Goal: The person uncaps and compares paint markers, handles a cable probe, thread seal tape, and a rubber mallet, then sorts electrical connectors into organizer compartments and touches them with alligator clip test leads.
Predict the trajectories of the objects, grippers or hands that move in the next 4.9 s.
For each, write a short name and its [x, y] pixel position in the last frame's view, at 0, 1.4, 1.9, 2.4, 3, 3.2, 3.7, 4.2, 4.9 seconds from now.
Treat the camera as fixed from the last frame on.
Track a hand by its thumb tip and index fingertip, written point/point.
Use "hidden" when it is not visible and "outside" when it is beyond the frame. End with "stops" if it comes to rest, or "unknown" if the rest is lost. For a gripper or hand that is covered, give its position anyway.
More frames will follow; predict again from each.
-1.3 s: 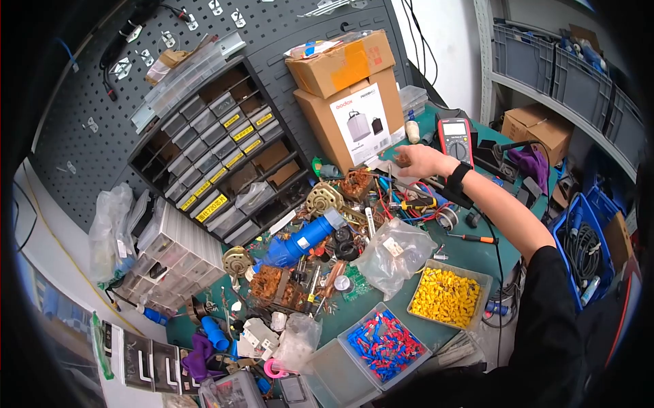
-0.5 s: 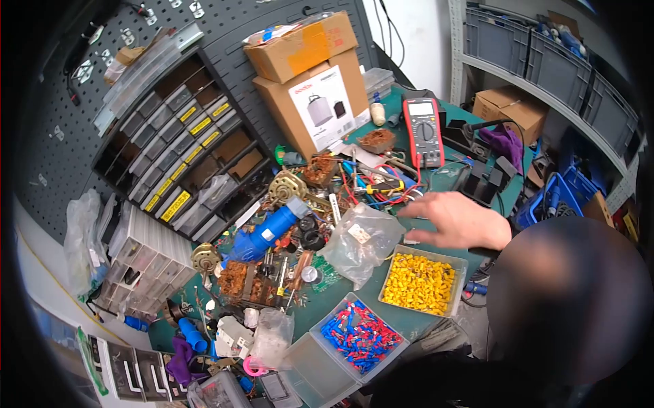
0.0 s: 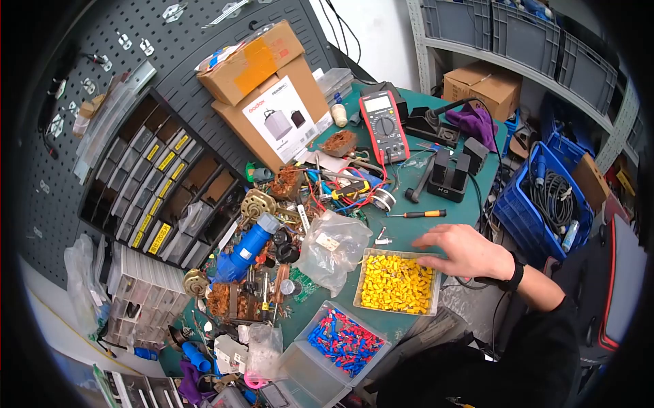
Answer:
clear plastic tray for yellow connectors: [399, 283] hidden hidden hidden [383, 293] [380, 294] [381, 293] [387, 296] [348, 338]

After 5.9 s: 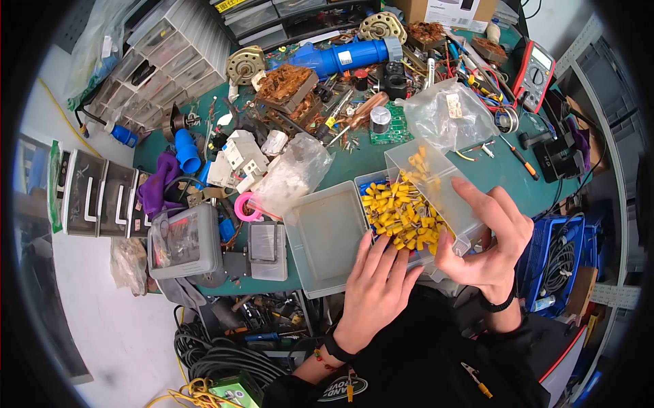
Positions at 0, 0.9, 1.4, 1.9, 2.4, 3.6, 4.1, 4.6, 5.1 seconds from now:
clear plastic tray for yellow connectors: [437, 199] [424, 205] [425, 209] [428, 210] [468, 199] [464, 194] stops
left hand: [417, 270]/[403, 250] [415, 270]/[402, 255] [414, 270]/[402, 258] [412, 272]/[402, 257] [415, 271]/[410, 252] [415, 268]/[424, 243] [429, 229]/[416, 184] [426, 216]/[416, 179] [419, 197]/[414, 193]
right hand: [449, 233]/[464, 183] [445, 257]/[456, 203] [447, 260]/[458, 212] [454, 261]/[458, 222] [490, 247]/[522, 195] [499, 210]/[497, 201] [505, 202]/[498, 197] stops

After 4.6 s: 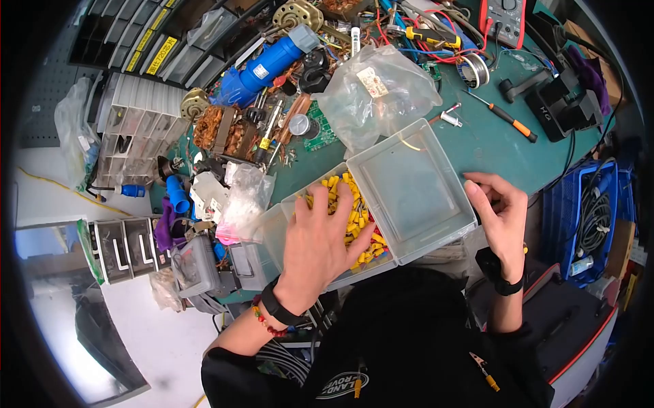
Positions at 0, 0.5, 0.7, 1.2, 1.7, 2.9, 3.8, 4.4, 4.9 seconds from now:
handful of yellow connectors: hidden [332, 200] [324, 198] [298, 195] [351, 181] [412, 178] stops
left hand: [364, 225]/[339, 189] [349, 207]/[340, 205] [342, 198]/[333, 197] [310, 182]/[315, 196] [353, 163]/[360, 183] [265, 237]/[268, 221] [270, 314]/[273, 308] [276, 314]/[275, 307] [277, 312]/[278, 306]
right hand: [468, 186]/[469, 181] [471, 186]/[471, 184] [473, 186]/[472, 187] [473, 186]/[473, 187] [473, 186]/[472, 186] [475, 184]/[471, 186] [309, 259]/[280, 218] [314, 244]/[303, 221] [301, 231]/[302, 220]

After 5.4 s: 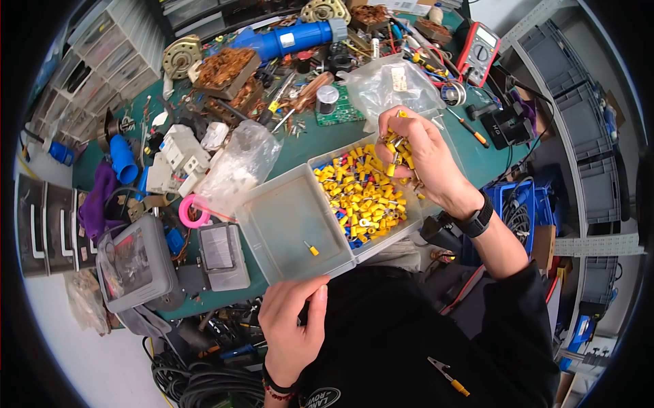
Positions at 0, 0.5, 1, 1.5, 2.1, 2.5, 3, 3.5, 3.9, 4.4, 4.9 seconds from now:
handful of yellow connectors: [399, 153] [444, 133] [429, 155] hidden hidden hidden hidden hidden hidden hidden hidden
handful of yellow connectors: hidden hidden hidden hidden hidden hidden hidden [354, 210] [356, 203] [357, 173] [398, 154]
left hand: [321, 290]/[324, 282] [327, 283]/[328, 273] [317, 256]/[314, 245] [329, 253]/[325, 229] [318, 239]/[313, 237] [364, 215]/[363, 202] [339, 252]/[337, 244] [324, 268]/[325, 262] stops
right hand: [397, 120]/[383, 136] [433, 127]/[426, 137] [458, 135]/[443, 136] [469, 140]/[454, 138] [474, 147]/[463, 142] [461, 162]/[459, 154] [387, 230]/[369, 197] [362, 224]/[352, 198] [354, 214]/[355, 194] [348, 189]/[364, 180] [383, 133]/[378, 161]

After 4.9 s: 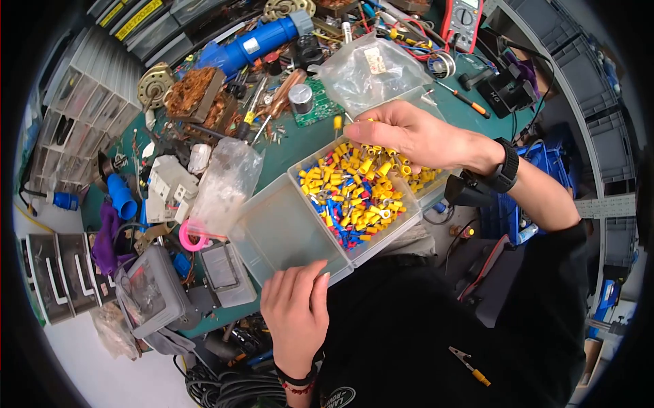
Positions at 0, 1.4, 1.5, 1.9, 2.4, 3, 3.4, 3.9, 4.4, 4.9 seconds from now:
handful of yellow connectors: [378, 148] [423, 136] hidden hidden hidden hidden hidden hidden hidden hidden
right hand: [353, 130]/[358, 159] [443, 110]/[429, 120] [446, 108]/[431, 116] [448, 119]/[434, 115] [459, 147]/[455, 140] [497, 109]/[466, 130] [497, 110]/[464, 131] unknown

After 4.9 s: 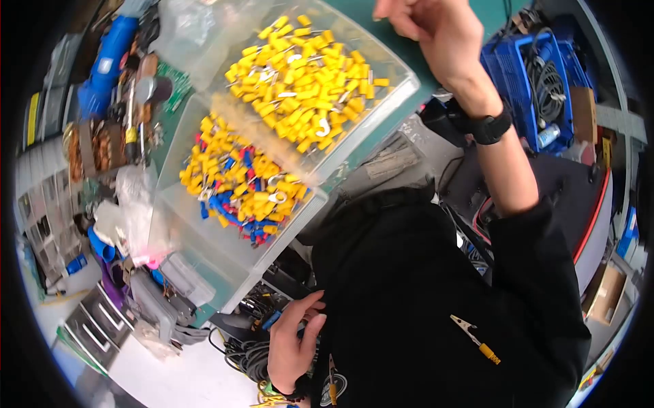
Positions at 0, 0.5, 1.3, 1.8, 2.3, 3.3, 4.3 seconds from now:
yellow alligator clip test lead: [478, 342] [478, 342] [459, 353] [433, 177] [326, 237] [323, 307] [480, 140]
yellow alligator clip test lead: [332, 384] [328, 395] [282, 386] [226, 322] [277, 314] [321, 309] [206, 351]
left hand: [321, 317]/[319, 294] [332, 389]/[342, 387] [264, 358]/[265, 369] [222, 321]/[214, 323] [261, 304]/[251, 310] [299, 287]/[281, 282] [216, 338]/[212, 348]
right hand: outside/[388, 15] [465, 316]/[434, 319] [459, 355]/[444, 357] [387, 189]/[403, 191] [271, 247]/[278, 234] [296, 340]/[270, 319] [539, 166]/[474, 144]

